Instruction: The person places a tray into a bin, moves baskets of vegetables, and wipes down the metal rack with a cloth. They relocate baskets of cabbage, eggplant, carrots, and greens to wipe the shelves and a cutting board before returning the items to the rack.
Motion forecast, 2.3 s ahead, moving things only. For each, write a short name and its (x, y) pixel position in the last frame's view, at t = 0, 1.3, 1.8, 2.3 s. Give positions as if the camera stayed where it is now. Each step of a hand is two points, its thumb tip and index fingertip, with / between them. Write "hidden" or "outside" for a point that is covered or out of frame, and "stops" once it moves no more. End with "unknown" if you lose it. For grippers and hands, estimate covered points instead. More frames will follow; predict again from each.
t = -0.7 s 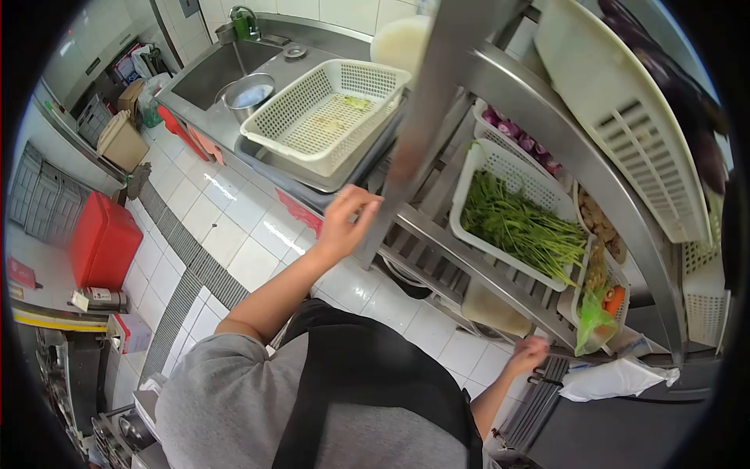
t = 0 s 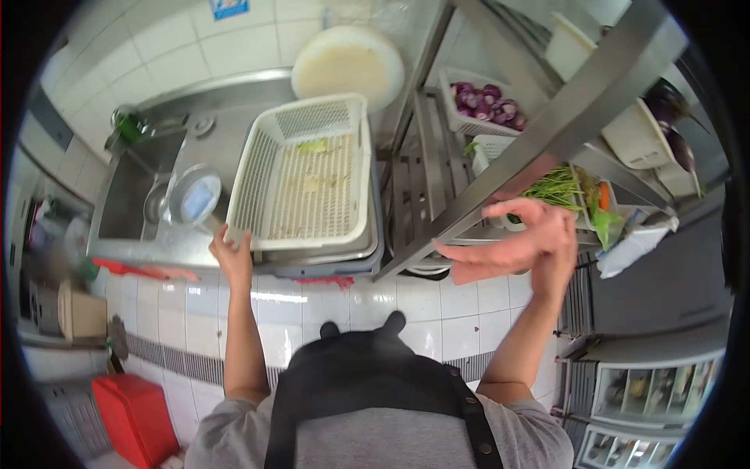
pink cloth: (512, 244) (480, 254) (519, 241) (556, 242)
white basket of leafy greens: (539, 188) (539, 188) (539, 188) (561, 184)
left hand: (246, 233)/(226, 226) (267, 255)/(260, 251) (416, 289)/(415, 275) (384, 308)/(386, 303)
right hand: (549, 227)/(545, 215) (507, 239)/(495, 234) (546, 214)/(538, 212) (587, 210)/(580, 210)

